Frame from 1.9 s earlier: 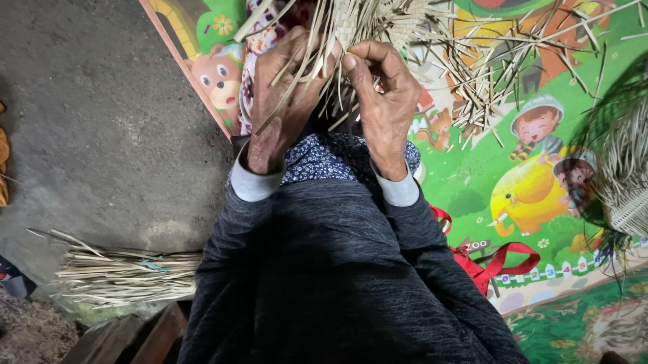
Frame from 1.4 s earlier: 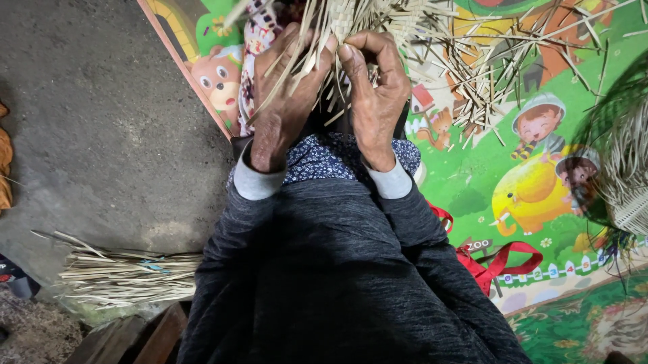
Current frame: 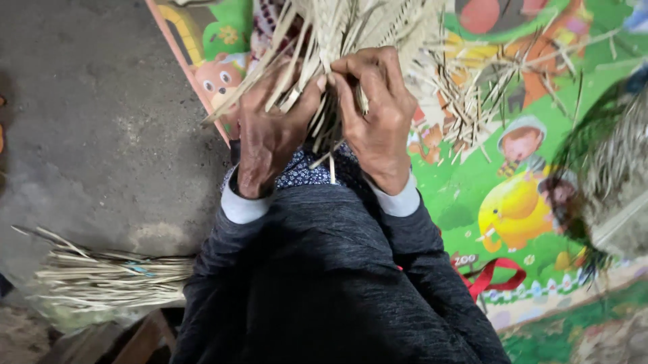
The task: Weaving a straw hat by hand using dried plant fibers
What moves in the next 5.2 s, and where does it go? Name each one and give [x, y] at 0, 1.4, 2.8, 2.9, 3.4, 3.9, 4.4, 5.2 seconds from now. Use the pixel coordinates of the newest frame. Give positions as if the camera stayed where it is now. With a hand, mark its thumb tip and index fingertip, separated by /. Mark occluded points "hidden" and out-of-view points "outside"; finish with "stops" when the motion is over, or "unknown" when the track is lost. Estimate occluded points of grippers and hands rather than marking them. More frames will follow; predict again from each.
partly woven straw hat: [370, 22] [338, 22] [335, 34] [335, 36] [341, 35] [334, 41] [340, 37] [342, 42]
left hand: [320, 77]/[318, 59] [237, 81]/[238, 46] [255, 81]/[248, 76] [255, 77]/[249, 92] [251, 95]/[262, 81] [260, 96]/[269, 66] [260, 89]/[271, 87] [268, 90]/[238, 107]
right hand: [333, 68]/[338, 62] [258, 94]/[251, 81] [257, 106]/[263, 95] [260, 105]/[264, 94] [263, 100]/[276, 95] [269, 101]/[278, 91] [276, 98]/[283, 91] [277, 99]/[292, 95]

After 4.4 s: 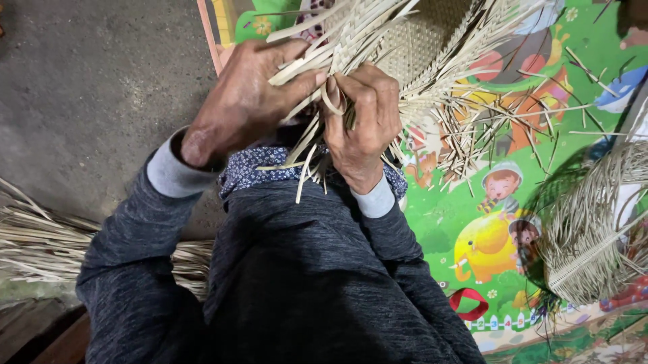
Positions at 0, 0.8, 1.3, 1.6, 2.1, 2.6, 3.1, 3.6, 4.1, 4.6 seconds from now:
partly woven straw hat: [410, 42] [409, 48] [407, 49] [407, 47] [408, 47] [410, 44] [406, 39] [401, 46] [405, 42] [388, 47]
left hand: [324, 72]/[332, 74] [325, 77]/[295, 85] [322, 74]/[316, 78] [324, 76]/[319, 84] [333, 80]/[343, 58] [328, 76]/[335, 65] [303, 75]/[312, 64] [308, 73]/[320, 55] [304, 74]/[320, 57] [302, 74]/[302, 71]
right hand: [334, 85]/[341, 80] [339, 85]/[348, 85] [334, 98]/[340, 84] [344, 88]/[347, 76] [354, 81]/[363, 67] [353, 75]/[359, 74] [353, 55]/[351, 55] [337, 75]/[347, 62] [340, 71]/[345, 72] [381, 29]/[384, 23]

